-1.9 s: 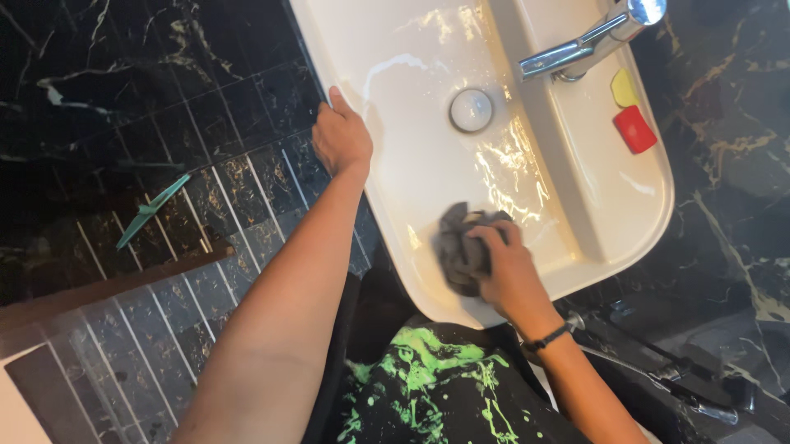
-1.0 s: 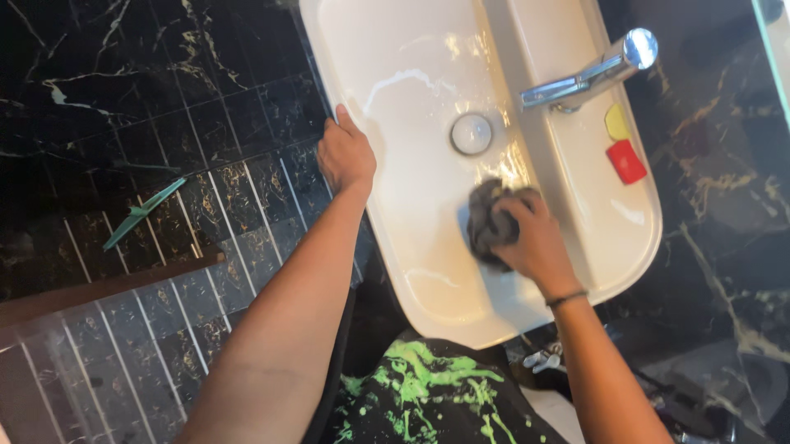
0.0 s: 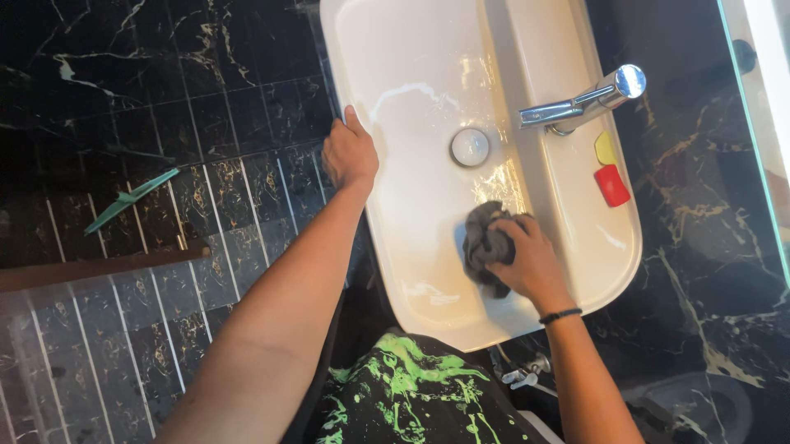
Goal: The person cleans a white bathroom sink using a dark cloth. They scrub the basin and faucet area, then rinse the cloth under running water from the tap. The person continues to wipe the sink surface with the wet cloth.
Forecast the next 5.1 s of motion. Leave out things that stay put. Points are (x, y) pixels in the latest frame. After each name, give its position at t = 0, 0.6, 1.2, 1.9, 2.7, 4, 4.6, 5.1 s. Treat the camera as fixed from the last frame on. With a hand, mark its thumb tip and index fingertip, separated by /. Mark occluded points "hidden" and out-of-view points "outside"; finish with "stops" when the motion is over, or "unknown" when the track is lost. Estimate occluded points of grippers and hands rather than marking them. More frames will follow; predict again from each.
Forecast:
dark gray cloth: (490, 248) (464, 282) (453, 240) (456, 253) (425, 245) (428, 247) (432, 275) (417, 246)
right hand: (490, 267)/(494, 227) (459, 318)/(464, 267) (448, 258)/(467, 219) (446, 284)/(465, 242) (420, 278)/(431, 233) (429, 280)/(430, 236) (435, 312)/(433, 269) (424, 274)/(413, 237)

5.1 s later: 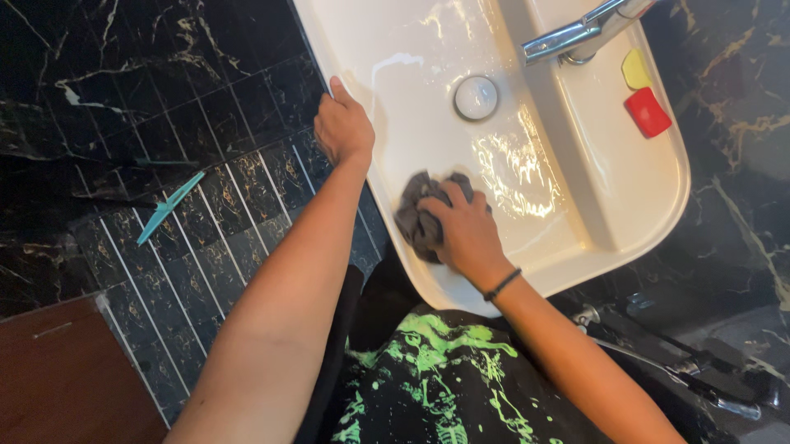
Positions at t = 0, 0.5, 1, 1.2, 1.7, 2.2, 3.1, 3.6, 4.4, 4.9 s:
dark gray cloth: (427, 216) (451, 240) (443, 225) (433, 207) (433, 218) (440, 240) (449, 246) (412, 193) (523, 225) (434, 236)
right hand: (439, 244)/(420, 207) (457, 275)/(449, 226) (447, 257)/(450, 210) (440, 238)/(436, 190) (440, 250)/(436, 203) (448, 274)/(444, 227) (455, 277)/(451, 233) (424, 223)/(405, 182) (526, 262)/(525, 221) (436, 279)/(426, 236)

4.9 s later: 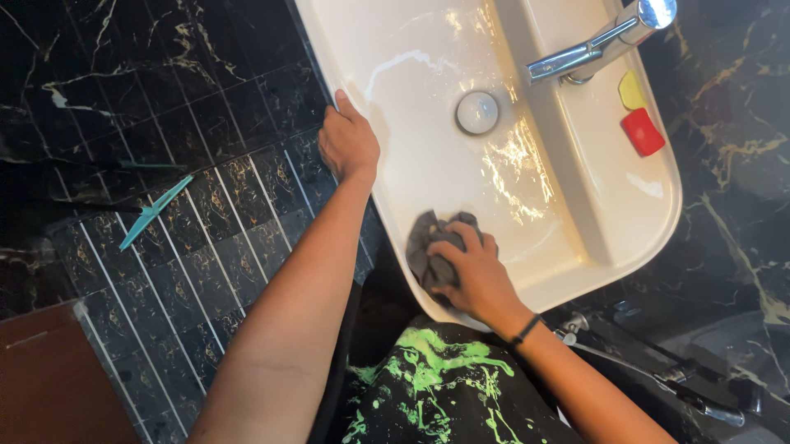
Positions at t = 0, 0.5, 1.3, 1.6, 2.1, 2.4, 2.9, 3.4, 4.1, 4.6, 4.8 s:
dark gray cloth: (438, 253) (447, 245) (447, 248) (427, 223) (461, 256) (446, 231) (440, 217) (430, 204) (421, 218) (414, 207) (417, 220)
right hand: (440, 296)/(430, 253) (452, 285)/(443, 248) (445, 291)/(430, 254) (420, 267)/(407, 235) (458, 302)/(439, 270) (441, 264)/(424, 243) (427, 250)/(422, 216) (411, 224)/(418, 185) (417, 235)/(424, 186) (412, 222)/(425, 177) (421, 241)/(429, 197)

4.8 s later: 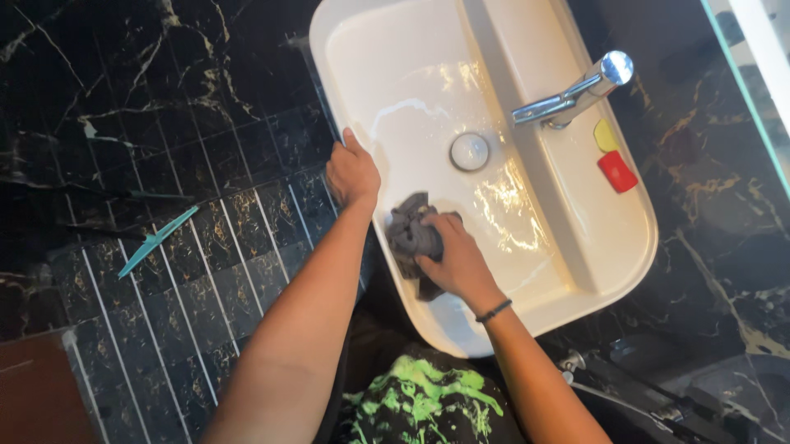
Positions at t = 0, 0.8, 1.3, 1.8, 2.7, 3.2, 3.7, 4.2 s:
dark gray cloth: (415, 241) (397, 202) (400, 215) (412, 226) (445, 251) (438, 219) (429, 212) (429, 202)
left hand: (347, 127)/(353, 148) (347, 125)/(349, 141) (350, 126)/(355, 145) (361, 152)/(342, 147) (421, 205)/(418, 179) (401, 199)/(361, 162) (398, 197)/(346, 169) (395, 176)/(342, 146)
right hand: (418, 261)/(426, 220) (388, 213)/(398, 172) (397, 231)/(408, 192) (408, 248)/(416, 205) (431, 281)/(435, 239) (433, 248)/(455, 201) (417, 241)/(432, 185) (422, 233)/(444, 185)

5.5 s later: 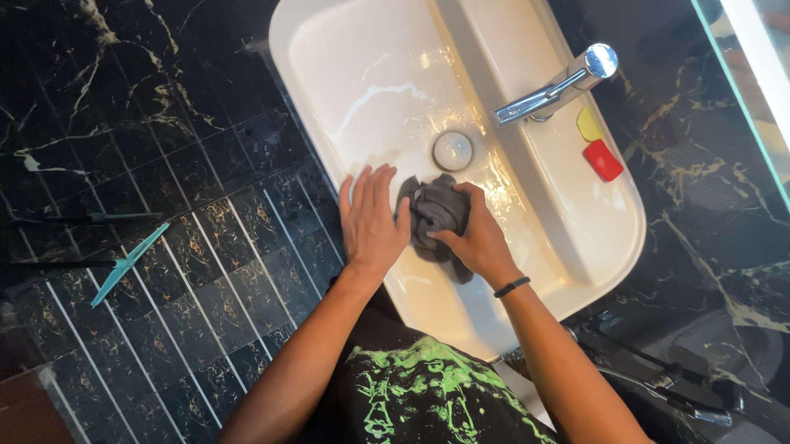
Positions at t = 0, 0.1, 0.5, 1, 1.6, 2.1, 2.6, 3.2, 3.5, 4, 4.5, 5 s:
dark gray cloth: (436, 217) (435, 204) (436, 214) (437, 211) (433, 212) (437, 193) (437, 183) (436, 179) (457, 167) (444, 178) (462, 158) (458, 138)
left hand: (403, 202)/(390, 171) (406, 201)/(394, 171) (407, 193)/(400, 184) (437, 234)/(410, 196) (417, 216)/(407, 201) (411, 195)/(404, 182) (420, 210)/(403, 176) (416, 208)/(405, 176) (416, 206)/(402, 172) (414, 201)/(401, 175) (408, 198)/(400, 174) (407, 198)/(403, 179)
right hand: (433, 236)/(460, 187) (434, 219)/(460, 175) (444, 207)/(461, 176) (550, 83)/(570, 74) (450, 172)/(456, 155) (469, 163)/(480, 167) (479, 145)/(483, 151) (449, 172)/(475, 149) (488, 153)/(497, 140) (445, 171)/(477, 147) (489, 149)/(509, 133) (477, 143)/(499, 128)

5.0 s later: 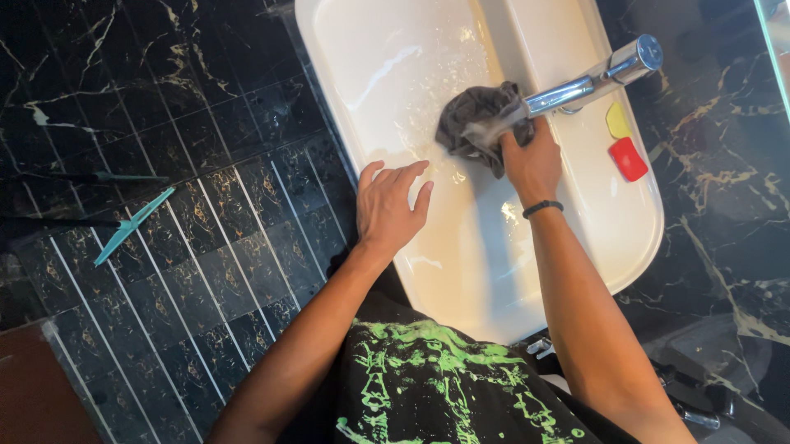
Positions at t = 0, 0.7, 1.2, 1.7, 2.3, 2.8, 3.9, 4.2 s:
dark gray cloth: (481, 125) (485, 120) (482, 125) (479, 135) (452, 162) (478, 152) (467, 155) (465, 154)
right hand: (501, 131)/(525, 117) (468, 158)/(522, 133) (503, 135)/(505, 130) (492, 153)/(522, 136) (481, 179)/(485, 154) (522, 165)/(532, 134) (460, 185)/(513, 128) (476, 154)/(503, 141)

